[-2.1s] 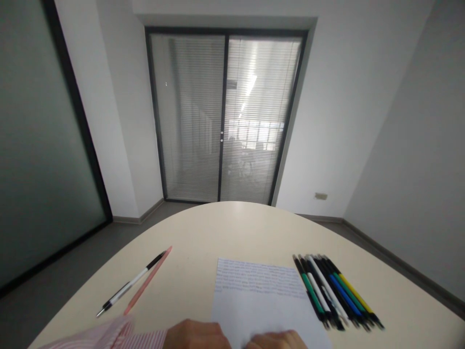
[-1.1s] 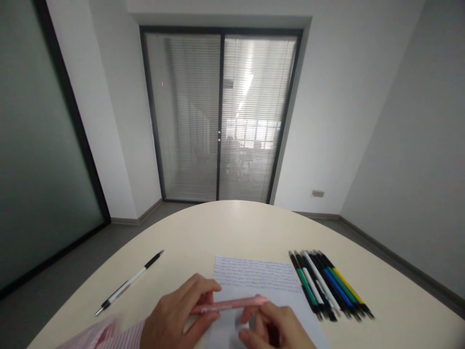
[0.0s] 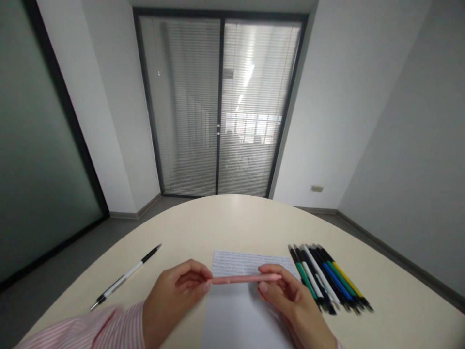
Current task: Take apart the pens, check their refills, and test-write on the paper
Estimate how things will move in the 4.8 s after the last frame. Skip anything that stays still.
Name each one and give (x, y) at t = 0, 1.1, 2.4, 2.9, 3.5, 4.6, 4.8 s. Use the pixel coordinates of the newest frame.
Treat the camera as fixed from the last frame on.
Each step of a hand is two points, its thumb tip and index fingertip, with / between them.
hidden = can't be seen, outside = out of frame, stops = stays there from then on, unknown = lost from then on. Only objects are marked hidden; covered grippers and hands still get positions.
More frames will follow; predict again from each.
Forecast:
small pink pen tip cone: (211, 281) (207, 276) (208, 282) (209, 278) (207, 277) (209, 275) (208, 270)
left hand: (213, 287)/(211, 283) (209, 276)/(209, 281) (207, 272)/(207, 295) (207, 279)/(210, 280) (204, 269)/(207, 282) (212, 264)/(207, 283) (217, 276)/(203, 274)
right hand: (262, 282)/(262, 271) (256, 288)/(256, 281) (257, 288)/(252, 286) (258, 285)/(253, 282) stops

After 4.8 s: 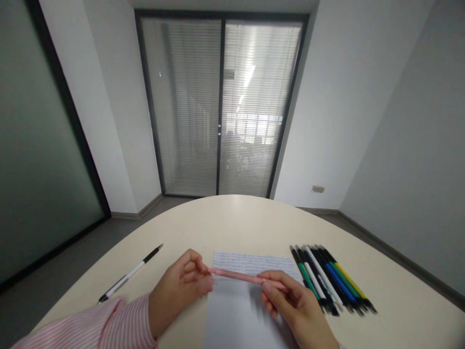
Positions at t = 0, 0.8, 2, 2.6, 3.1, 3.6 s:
pink pen barrel: (247, 278) (251, 277) (248, 279) (251, 279) (254, 272) (254, 272)
small pink pen tip cone: (209, 270) (208, 266) (212, 288) stops
small metal pen spring: hidden (214, 267) (211, 274) (206, 274) hidden hidden
left hand: (218, 277)/(205, 275) (209, 266)/(203, 271) (209, 277)/(210, 279) (201, 269)/(196, 277) (185, 256)/(184, 261) (217, 311)/(222, 311)
right hand: (263, 282)/(258, 282) (265, 278)/(259, 277) (263, 281)/(259, 281) (267, 279)/(261, 280) (271, 275)/(265, 277) (271, 274)/(264, 276)

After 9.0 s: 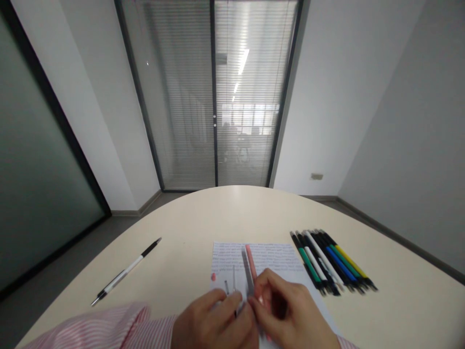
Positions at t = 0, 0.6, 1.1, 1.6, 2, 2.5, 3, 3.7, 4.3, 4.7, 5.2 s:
pink pen barrel: (253, 269) (254, 259) (250, 274) (248, 273) (249, 275) (252, 266) (252, 265) (248, 276) (247, 277) (249, 279) (249, 270)
thin pen refill: (235, 283) (232, 281) (196, 235) (223, 248) (222, 253) (230, 238) (231, 237) (221, 249) (221, 251) (224, 249) (228, 246)
small metal pen spring: (227, 287) (227, 287) (227, 287) (227, 287) (227, 287) hidden hidden (215, 244) (219, 249) (223, 247) (228, 245)
left hand: (248, 326)/(254, 330) (225, 278)/(231, 281) (199, 235)/(200, 236) (221, 248)/(218, 238) (222, 254)/(223, 251) (228, 295)/(236, 295) (237, 291)/(231, 296) (214, 232)/(214, 241) (220, 240)/(219, 247) (226, 259)/(225, 258) (217, 273)/(220, 275)
right hand: (253, 300)/(258, 305) (259, 274)/(256, 269) (261, 287)/(254, 285) (258, 285)/(253, 286) (259, 287)/(253, 287) (260, 281)/(256, 281) (261, 279)/(257, 281) (260, 296)/(253, 293) (258, 295)/(253, 293) (259, 294)/(254, 294) (260, 286)/(255, 286)

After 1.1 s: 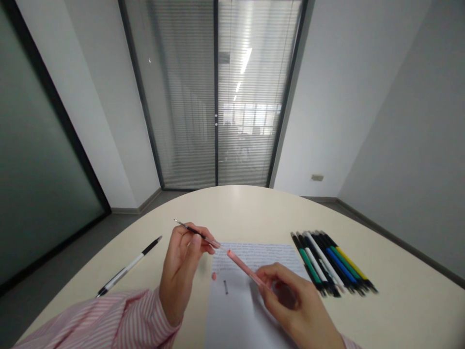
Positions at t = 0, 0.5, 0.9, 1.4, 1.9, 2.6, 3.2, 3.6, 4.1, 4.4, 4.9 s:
pink pen barrel: (251, 273) (249, 272) (249, 274) (252, 266) (253, 264) (248, 275) (248, 276) (249, 278) (250, 270) (250, 271) (248, 276)
small pink pen tip cone: (214, 276) (214, 276) (214, 276) (214, 276) (214, 276) (214, 276) (214, 276) (215, 273) (217, 270) (216, 251) (218, 247)
thin pen refill: (198, 234) (224, 247) (223, 252) (231, 237) (232, 236) (222, 248) (222, 250) (225, 248) (229, 245) (226, 246) (222, 253)
small metal pen spring: (226, 287) (226, 287) (226, 287) hidden hidden (216, 242) (220, 248) (224, 246) (228, 244) (226, 245) (222, 252)
left hand: (200, 234)/(202, 235) (222, 247)/(219, 236) (223, 253)/(224, 250) (228, 294)/(236, 294) (237, 290)/(232, 295) (215, 230)/(215, 240) (221, 239)/(219, 246) (227, 258)/(226, 257) (217, 271)/(220, 273) (223, 250)/(217, 251) (220, 248)/(218, 239)

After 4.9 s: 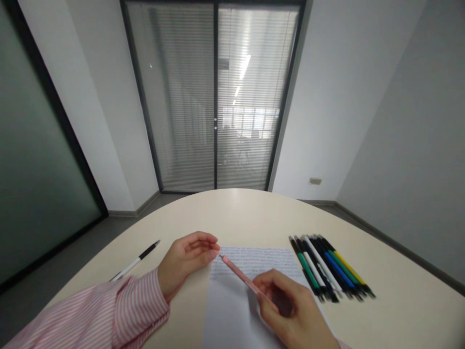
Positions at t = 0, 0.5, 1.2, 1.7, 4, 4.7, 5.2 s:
pink pen barrel: (247, 281) (249, 282) (249, 270) (250, 272) (259, 252) (240, 256) (246, 264)
small pink pen tip cone: (217, 251) (218, 258) (220, 261) (220, 262) (241, 285) (207, 279) hidden
left hand: (219, 252)/(216, 243) (218, 252)/(218, 243) (223, 265)/(221, 260) (224, 267)/(219, 263) unknown
right hand: (257, 297)/(253, 297) (263, 298)/(253, 294) (268, 269)/(265, 289) (263, 274)/(263, 272) (272, 213)/(279, 238) (248, 218)/(222, 238) (217, 261)/(224, 266)

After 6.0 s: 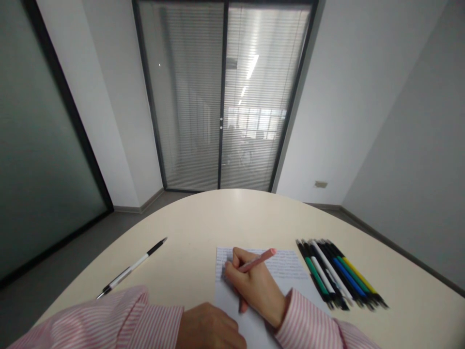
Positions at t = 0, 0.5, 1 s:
pink pen barrel: (253, 264) (252, 263) (267, 255)
right hand: (227, 267)/(237, 274) (231, 269)/(238, 274) (232, 247)/(237, 263)

